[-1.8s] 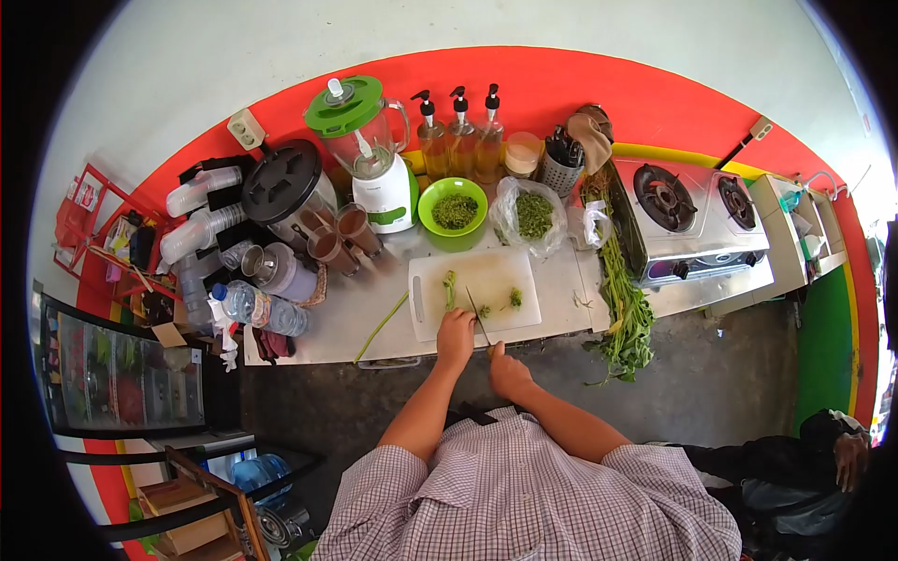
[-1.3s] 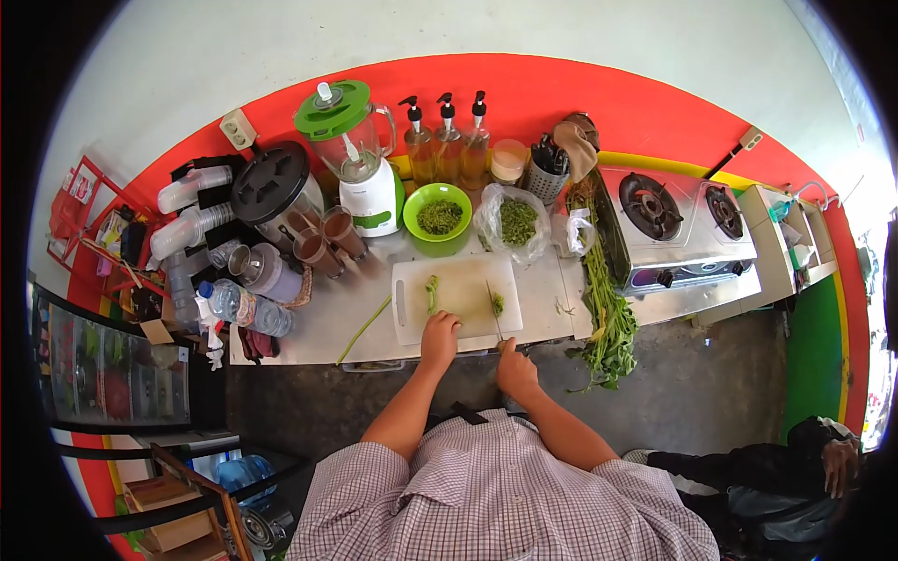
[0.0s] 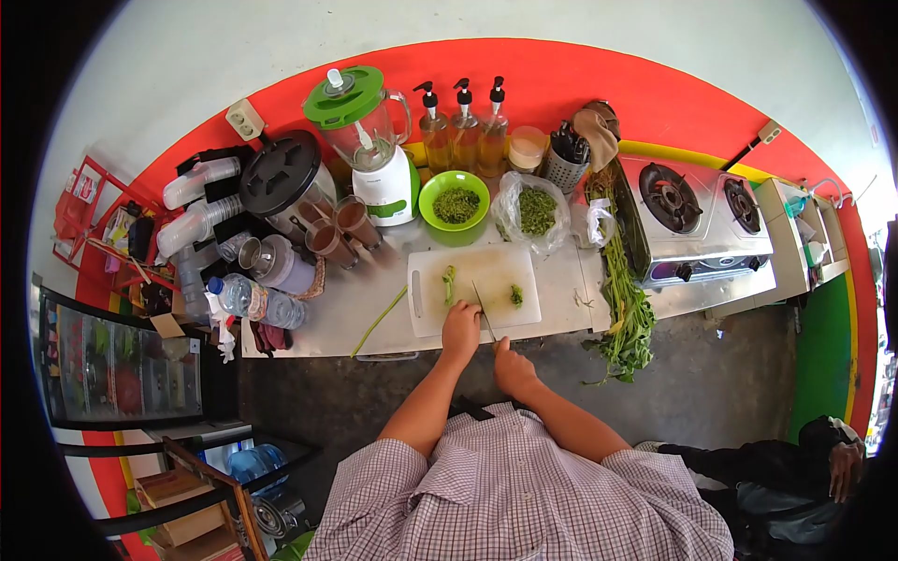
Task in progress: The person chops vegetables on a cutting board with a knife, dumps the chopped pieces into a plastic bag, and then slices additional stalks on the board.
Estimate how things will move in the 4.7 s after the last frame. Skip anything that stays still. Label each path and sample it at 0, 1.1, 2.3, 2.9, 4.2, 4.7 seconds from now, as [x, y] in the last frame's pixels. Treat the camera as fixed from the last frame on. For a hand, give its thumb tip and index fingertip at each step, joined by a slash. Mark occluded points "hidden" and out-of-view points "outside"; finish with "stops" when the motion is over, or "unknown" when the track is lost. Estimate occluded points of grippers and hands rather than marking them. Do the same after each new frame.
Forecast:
kitchen knife with wooden handle: [487, 318] [485, 316] [481, 318] [480, 316] [510, 309] [513, 306]
left hand: [478, 313]/[479, 310] [474, 315]/[476, 311] [471, 314]/[472, 313] [472, 316]/[473, 315] [459, 324]/[455, 320] [450, 304]/[445, 303]
right hand: [500, 367]/[509, 345] [500, 363]/[508, 341] [495, 371]/[504, 348] [495, 366]/[503, 341] [514, 359]/[527, 341] [522, 359]/[534, 336]

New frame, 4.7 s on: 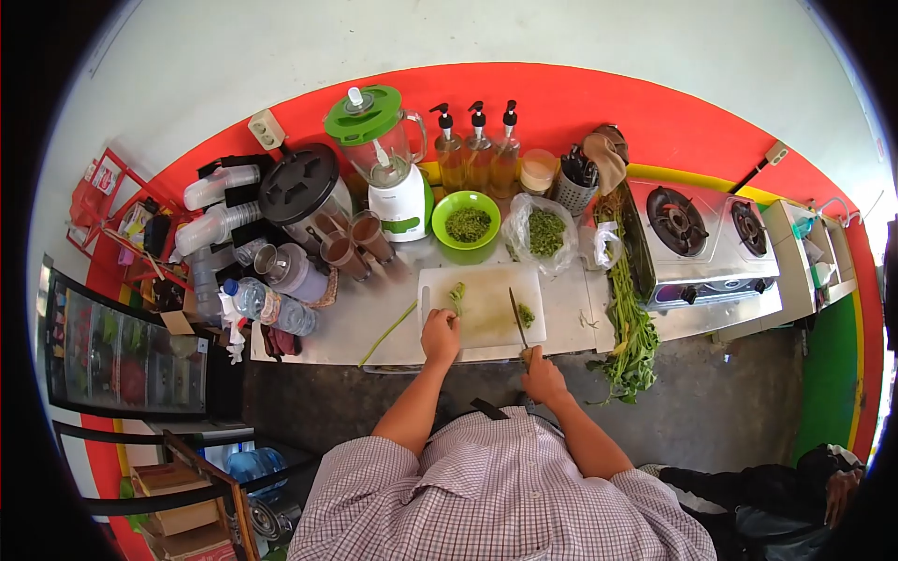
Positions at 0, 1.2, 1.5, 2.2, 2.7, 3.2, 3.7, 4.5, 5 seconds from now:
kitchen knife with wooden handle: [519, 324] [503, 325] [505, 326] [507, 337] [505, 332] stops
pale green stalk: [456, 310] [435, 315] [480, 326] [496, 327] [497, 326] [495, 327] stops
left hand: [458, 320]/[453, 319] [439, 318]/[437, 315] [485, 332]/[484, 327] [494, 331]/[495, 328] [496, 329]/[497, 328] [495, 331]/[498, 328] [493, 329]/[494, 327] stops
right hand: [525, 376]/[538, 354] [515, 376]/[526, 353] [515, 377]/[527, 354] [522, 382]/[531, 359] [520, 377]/[528, 354] [514, 378]/[522, 359] stops

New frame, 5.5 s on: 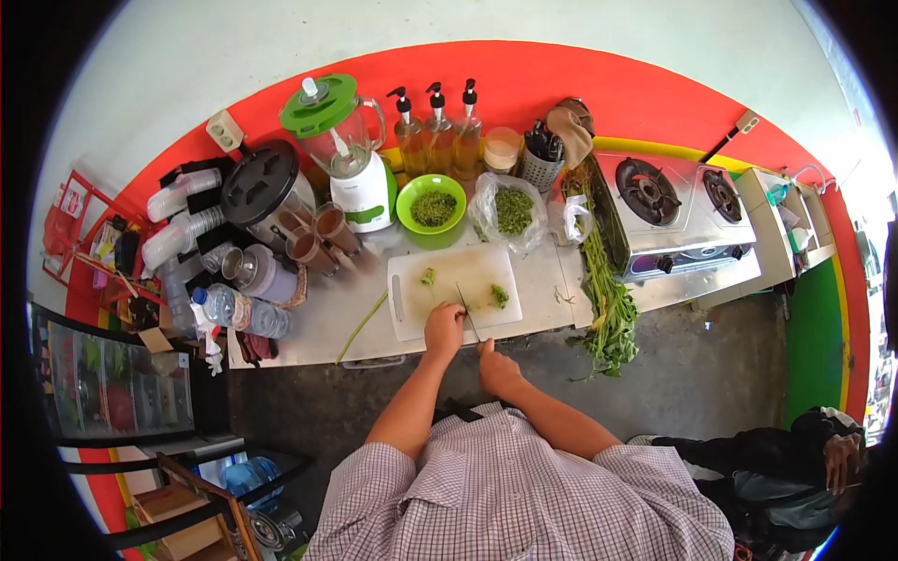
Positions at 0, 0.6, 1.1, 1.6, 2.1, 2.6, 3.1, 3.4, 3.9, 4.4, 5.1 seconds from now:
kitchen knife with wooden handle: [470, 318] [468, 319] [486, 313] [473, 312] [470, 314] [470, 313] [468, 318] [468, 318] [467, 317] [465, 318] [494, 312]
right hand: [486, 368]/[494, 340] [482, 366]/[491, 340] [500, 358]/[507, 337] [491, 360]/[498, 342] [486, 363]/[495, 340] [488, 360]/[494, 334] [486, 364]/[493, 342] [485, 364]/[492, 341] [485, 363]/[491, 341] [482, 368]/[490, 337] [503, 360]/[512, 338]

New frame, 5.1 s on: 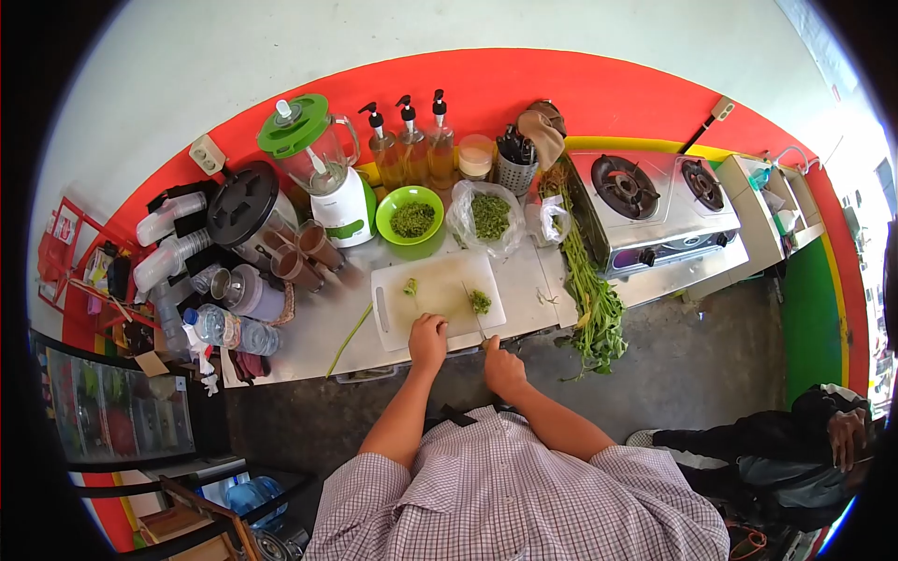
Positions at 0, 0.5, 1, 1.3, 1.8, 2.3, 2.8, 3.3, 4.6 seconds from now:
kitchen knife with wooden handle: [477, 317] [454, 323] [455, 327] [454, 327] [454, 329] [451, 326] [450, 329] [449, 325] [479, 314]
left hand: [443, 324]/[443, 322] [444, 324]/[446, 320] [441, 325]/[445, 321] [442, 324]/[445, 322] [442, 325]/[444, 321] [441, 327]/[443, 323] [442, 329]/[441, 324] [440, 326]/[440, 324] [426, 334]/[426, 331]
right hand: [490, 364]/[497, 341] [472, 368]/[479, 348] [474, 374]/[480, 346] [475, 372]/[480, 343] [473, 378]/[481, 347] [474, 373]/[478, 344] [471, 376]/[478, 345] [472, 373]/[476, 346] [492, 365]/[502, 347]

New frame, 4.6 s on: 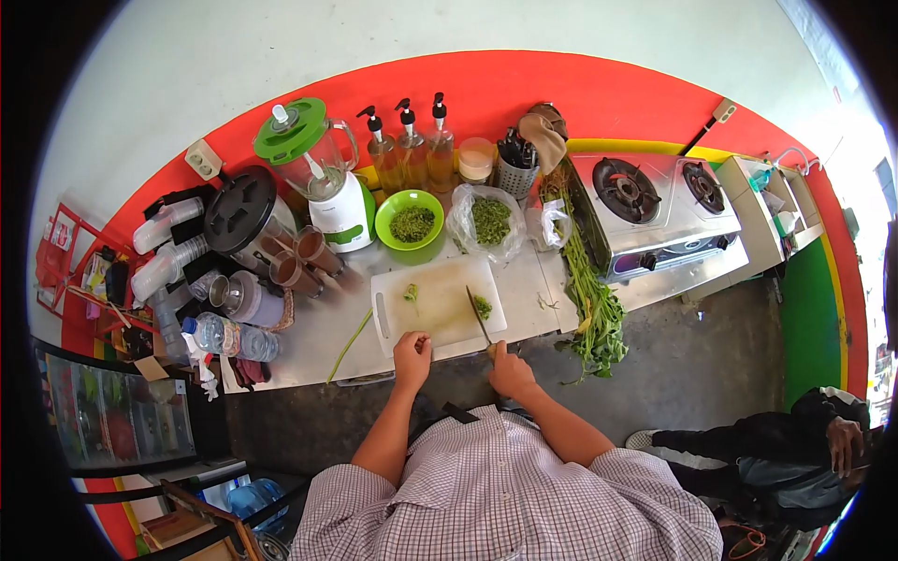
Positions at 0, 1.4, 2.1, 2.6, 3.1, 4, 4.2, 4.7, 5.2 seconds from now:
kitchen knife with wooden handle: [480, 320] [454, 296] [443, 319] [455, 317] [461, 319] stops
thin stalk with leafy tip: [411, 295] [412, 293] [395, 327] [422, 322] [426, 325] [410, 325] stops
left hand: [427, 340]/[426, 337] [412, 295]/[414, 290] [399, 328]/[394, 326] [425, 323]/[419, 328] [430, 325]/[434, 315] [448, 324]/[446, 320] [447, 327]/[448, 322] [445, 339]/[449, 325] [447, 342]/[448, 324]
right hand: [493, 371]/[502, 352] [472, 343]/[481, 319] [467, 363]/[472, 338] [475, 366]/[483, 338] [477, 366]/[487, 340] [471, 365]/[485, 348] [471, 366]/[485, 351] [476, 361]/[485, 341] [476, 369]/[484, 348]

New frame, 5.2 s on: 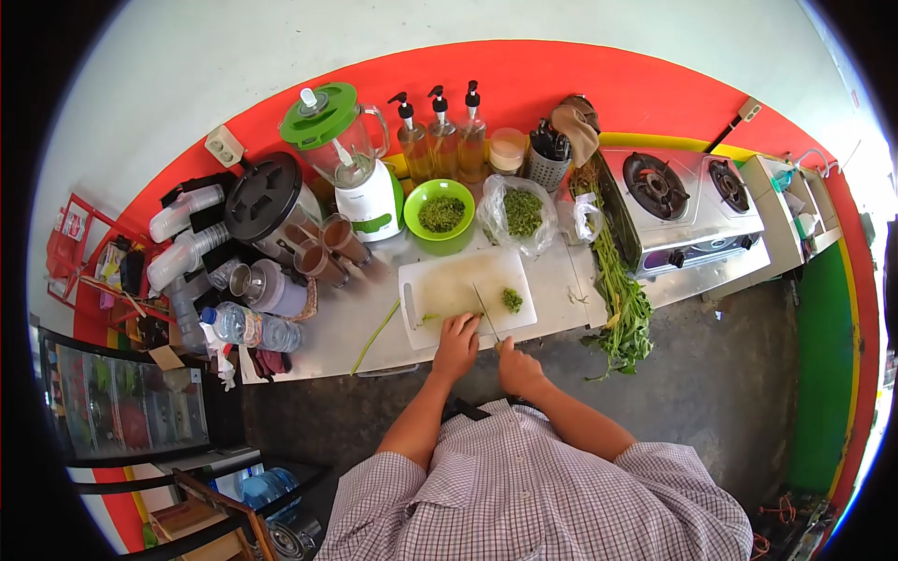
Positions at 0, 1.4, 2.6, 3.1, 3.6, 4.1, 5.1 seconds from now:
left hand: [477, 335]/[478, 317] [475, 324]/[476, 314] [471, 314]/[473, 313] [471, 315]/[473, 313] [470, 319]/[472, 315] stops

